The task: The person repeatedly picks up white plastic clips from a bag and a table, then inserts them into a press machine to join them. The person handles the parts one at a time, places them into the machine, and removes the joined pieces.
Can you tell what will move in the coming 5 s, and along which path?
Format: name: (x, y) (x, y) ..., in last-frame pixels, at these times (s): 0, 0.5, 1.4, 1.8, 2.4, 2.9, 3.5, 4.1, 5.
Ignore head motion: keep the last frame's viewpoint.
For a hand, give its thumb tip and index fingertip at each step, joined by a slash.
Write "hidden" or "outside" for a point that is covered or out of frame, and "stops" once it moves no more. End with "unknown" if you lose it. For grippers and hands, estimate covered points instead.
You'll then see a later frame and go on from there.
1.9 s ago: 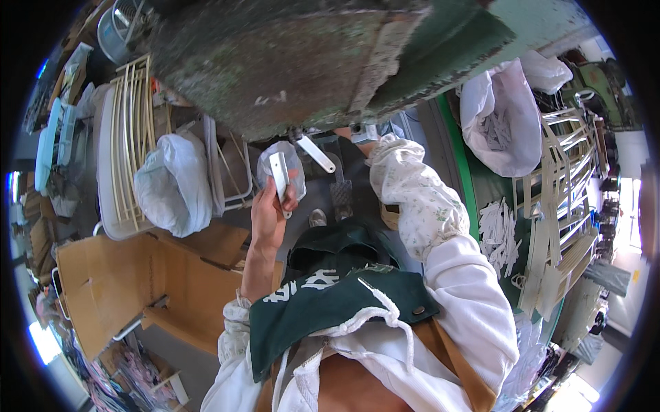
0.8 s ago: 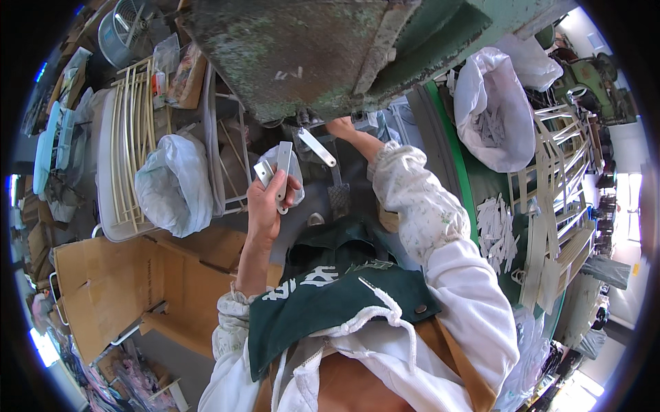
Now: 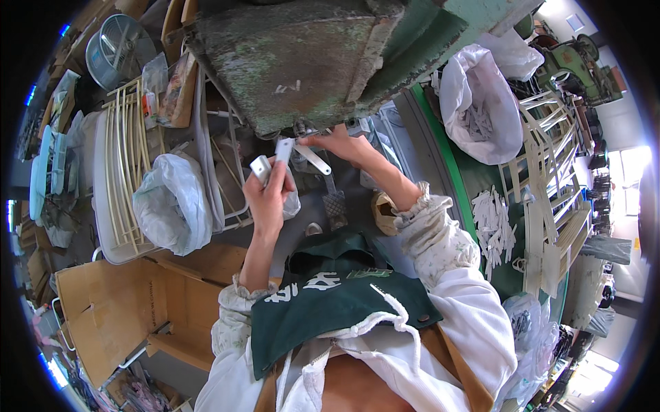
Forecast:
flat white strip with rounded ends: (312, 159) (313, 158) (438, 102) hidden hidden hidden hidden hidden hidden
white channel clip: (282, 160) (290, 153) (419, 87) hidden hidden hidden hidden hidden hidden
white channel clip: (262, 171) (268, 165) (245, 195) (268, 172) (275, 160) (275, 156) (274, 180) (277, 172) (287, 154)
flat white strip with rounded ends: hidden hidden hidden (325, 147) (306, 154) (308, 165) (306, 162) stops
left hand: (282, 163)/(288, 160) (288, 157)/(292, 160) (251, 183)/(265, 181) (285, 166)/(290, 165) (296, 151)/(299, 153) (298, 145)/(296, 155) (270, 179)/(282, 167) (278, 171)/(284, 164) (288, 149)/(296, 163)
right hand: (301, 144)/(304, 134) (307, 160)/(314, 169) (437, 119)/(428, 116) (329, 153)/(322, 145) (308, 153)/(312, 156) (334, 167)/(336, 148) (315, 135)/(311, 125) (307, 143)/(305, 131) (311, 180)/(307, 178)

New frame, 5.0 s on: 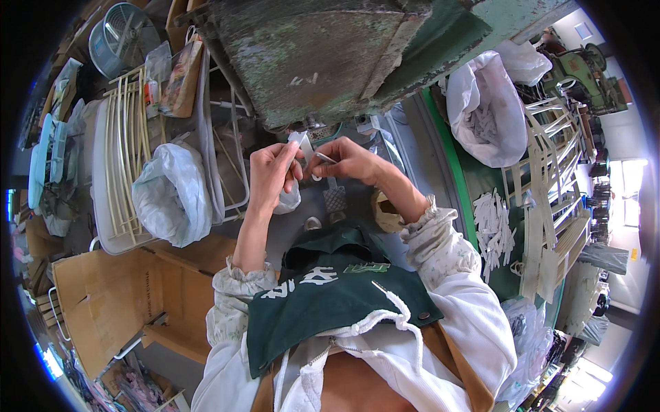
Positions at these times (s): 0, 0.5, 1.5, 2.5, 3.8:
white channel clip: (293, 147) (297, 145) (285, 150) (357, 168) (394, 198)
flat white strip with rounded ends: (326, 158) (335, 154) (334, 158) (391, 175) (423, 203)
left hand: (294, 142)/(302, 157) (296, 145)/(303, 161) (275, 157)/(284, 167) (338, 189)/(346, 172) (394, 206)/(396, 198)
right hand: (316, 175)/(313, 173) (323, 170)/(320, 168) (320, 172)/(317, 170) (366, 170)/(367, 148) (410, 202)/(411, 178)

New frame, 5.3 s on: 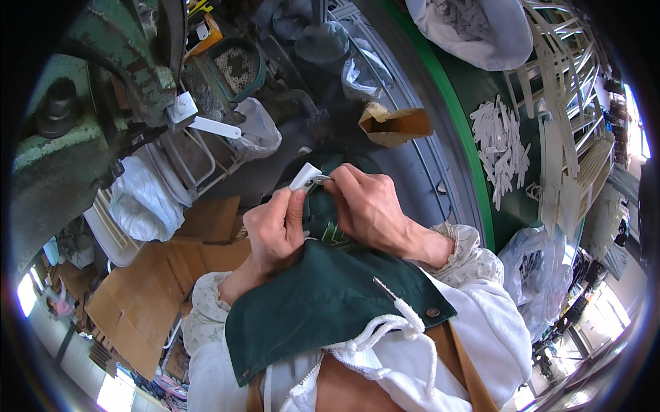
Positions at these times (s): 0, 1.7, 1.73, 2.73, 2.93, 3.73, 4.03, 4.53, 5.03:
white channel clip: (303, 180) (308, 211) (309, 212) (282, 197) (275, 222) (233, 230) (235, 227) (225, 221) (216, 175)
flat white strip with rounded ends: (323, 178) (318, 212) (318, 213) (320, 204) (324, 226) (276, 176) (245, 219) (257, 197) (253, 161)
left hand: (301, 191)/(296, 201) (303, 212)/(310, 221) (304, 213)/(310, 223) (284, 212)/(294, 187) (289, 224)/(276, 193) (254, 233)/(228, 213) (249, 228)/(231, 206) (215, 215)/(237, 196) (206, 186)/(212, 180)
right hand: (329, 192)/(341, 189) (331, 228)/(333, 217) (332, 229)/(333, 217) (299, 212)/(289, 173) (296, 215)/(276, 188) (286, 202)/(254, 167) (287, 216)/(241, 206) (251, 211)/(243, 189) (244, 171)/(248, 161)

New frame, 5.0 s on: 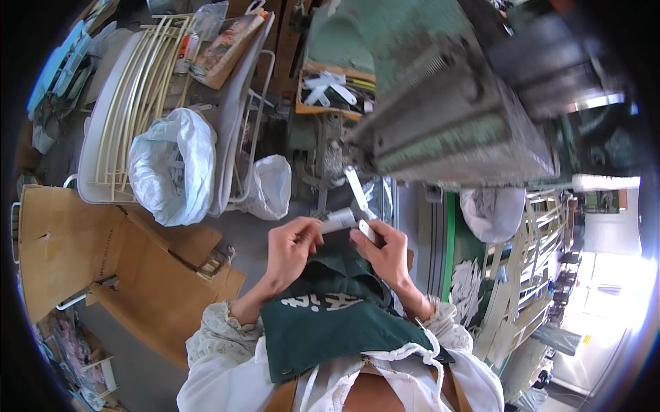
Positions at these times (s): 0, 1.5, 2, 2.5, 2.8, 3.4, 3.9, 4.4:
white channel clip: (336, 221) (333, 97) stops
flat white strip with rounded ends: (368, 232) hidden hidden hidden hidden (362, 156) (368, 163) (378, 174)
left hand: (313, 222)/(318, 221) (319, 112)/(319, 101) (350, 186)/(351, 193) (341, 185)/(345, 189) (207, 170)/(203, 162) (182, 153)/(178, 141) (179, 161)/(175, 154) (159, 171)/(169, 174)
right hand: (358, 234)/(360, 228) (379, 185)/(376, 184) (365, 156)/(363, 146) (344, 147)/(342, 136) (351, 154)/(353, 141) (368, 169)/(370, 162) (375, 176)/(371, 168) (371, 172)/(370, 175)

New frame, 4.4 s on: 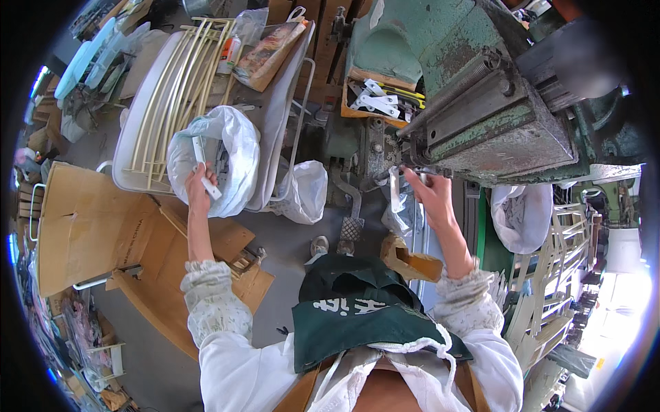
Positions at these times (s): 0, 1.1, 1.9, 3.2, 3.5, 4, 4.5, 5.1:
flat white strip with rounded ends: (418, 176) (414, 206) (417, 195) (401, 179) (390, 177) (398, 188) (398, 188) (398, 193)
white channel clip: (199, 152) (379, 216) (378, 174) hidden hidden hidden hidden hidden
white channel clip: (209, 187) (351, 219) (352, 171) (366, 184) (365, 183) (353, 200) (366, 184) (386, 169)
white channel clip: hidden hidden (343, 183) (356, 220) (356, 215) (342, 229) (348, 212) (366, 170)
left hand: (201, 163)/(211, 167) (368, 216)/(371, 222) (369, 176)/(368, 182) (362, 188)/(376, 186) (359, 183)/(374, 185) (356, 193)/(360, 192) (366, 185)/(371, 186) (390, 171)/(388, 182)
right hand: (412, 174)/(410, 178) (397, 200)/(397, 206) (397, 193)/(389, 203) (401, 185)/(396, 170) (396, 179)/(388, 175) (383, 164)/(380, 154) (391, 165)/(392, 167) (392, 180)/(391, 191)

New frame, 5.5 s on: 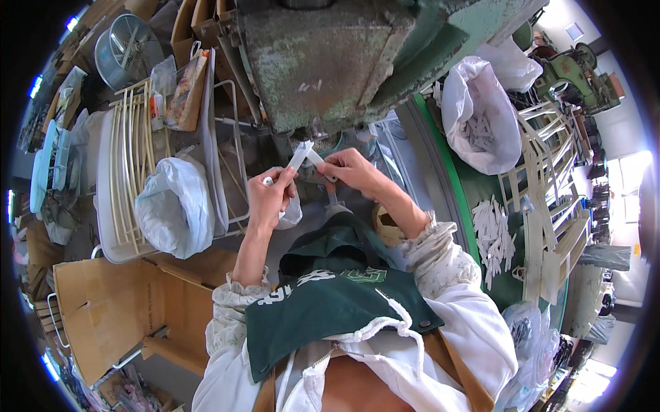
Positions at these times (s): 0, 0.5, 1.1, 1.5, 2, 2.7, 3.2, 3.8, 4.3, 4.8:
white channel clip: (268, 181) (263, 180) (319, 251) (336, 248) (352, 241) (358, 261) (319, 214) (287, 177) (282, 179) (288, 170)
flat white strip with rounded ends: hidden hidden hidden hidden hidden (479, 188) (313, 153) (318, 164) stops
flat white strip with rounded ends: hidden hidden hidden hidden hidden (478, 177) (332, 147) hidden hidden hidden
left hand: (291, 169)/(297, 178) (284, 165)/(294, 175) (312, 219)/(327, 232) (335, 217)/(339, 238) (349, 211)/(353, 231) (349, 261)/(355, 254) (315, 224)/(318, 222) (290, 181)/(298, 180) (281, 181)/(293, 172) (285, 173)/(296, 169)
right hand: (318, 168)/(321, 181) (322, 162)/(322, 175) (477, 189)/(481, 186) (491, 214)/(502, 214) (503, 214)/(505, 210) (478, 179)/(475, 174) (320, 155)/(324, 168) (327, 139)/(327, 138) (327, 136)/(325, 132) (307, 147)/(308, 139)

